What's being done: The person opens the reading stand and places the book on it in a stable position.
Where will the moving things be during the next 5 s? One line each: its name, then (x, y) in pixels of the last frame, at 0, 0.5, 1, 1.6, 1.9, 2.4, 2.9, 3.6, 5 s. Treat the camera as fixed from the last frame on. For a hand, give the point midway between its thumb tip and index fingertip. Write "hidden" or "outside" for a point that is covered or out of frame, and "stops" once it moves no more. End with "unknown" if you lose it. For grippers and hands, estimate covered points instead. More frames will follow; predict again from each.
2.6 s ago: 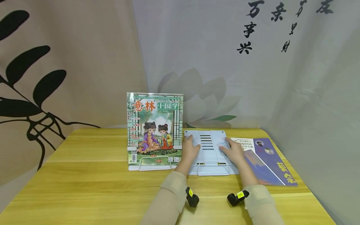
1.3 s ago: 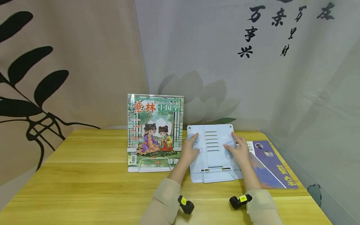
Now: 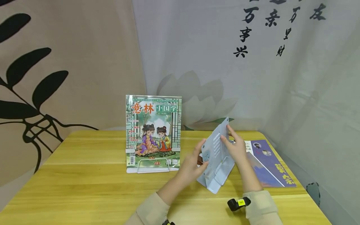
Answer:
left hand: (204, 152) (212, 156) (216, 163) (201, 166) (200, 170) (199, 169) (197, 167) (197, 167) (201, 159)
right hand: (221, 130) (218, 126) (218, 127) (219, 125) (220, 124) (219, 124) (211, 125) (199, 128) (209, 126)

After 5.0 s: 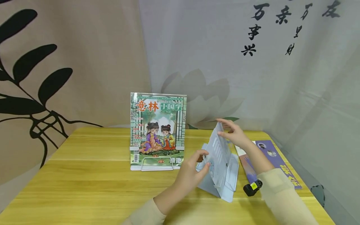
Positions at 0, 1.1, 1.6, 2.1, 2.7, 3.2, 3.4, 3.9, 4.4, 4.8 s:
light blue folding reading stand: (219, 161) (219, 159) (217, 152) (215, 145) stops
left hand: (206, 159) (195, 138) (195, 129) (194, 122) (195, 125) (198, 138) (204, 143) (225, 157) (239, 169) (241, 168)
right hand: (214, 126) (229, 132) (230, 129) (228, 124) (229, 126) (236, 140) (242, 146) (263, 154) (277, 160) (279, 163)

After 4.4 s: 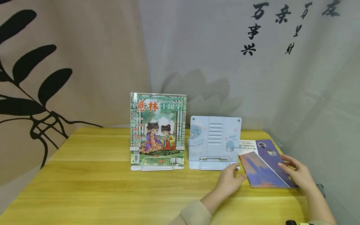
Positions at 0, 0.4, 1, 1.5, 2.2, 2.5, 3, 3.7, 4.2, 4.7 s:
purple and white art book: (267, 163) (267, 163) (267, 164) (269, 167) (270, 167) (271, 167) (272, 166) (261, 159) (246, 154) (235, 143)
left hand: (239, 168) (242, 167) (245, 168) (248, 171) (246, 171) (245, 171) (243, 166) (229, 158) (214, 153) (204, 139)
right hand: (277, 159) (279, 162) (279, 163) (277, 165) (279, 163) (284, 162) (286, 156) (277, 150) (264, 147) (253, 137)

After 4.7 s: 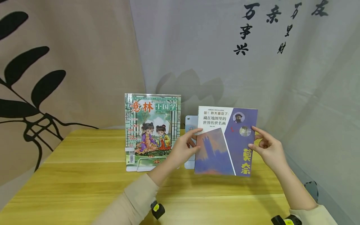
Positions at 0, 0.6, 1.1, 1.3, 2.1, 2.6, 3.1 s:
purple and white art book: (226, 141) (216, 124) (214, 117) (212, 117) (212, 125) (211, 131) hidden
left hand: (199, 139) (191, 122) (190, 116) (189, 115) (189, 121) (189, 128) unknown
right hand: (247, 136) (236, 119) (233, 112) (230, 111) (228, 119) (227, 125) unknown

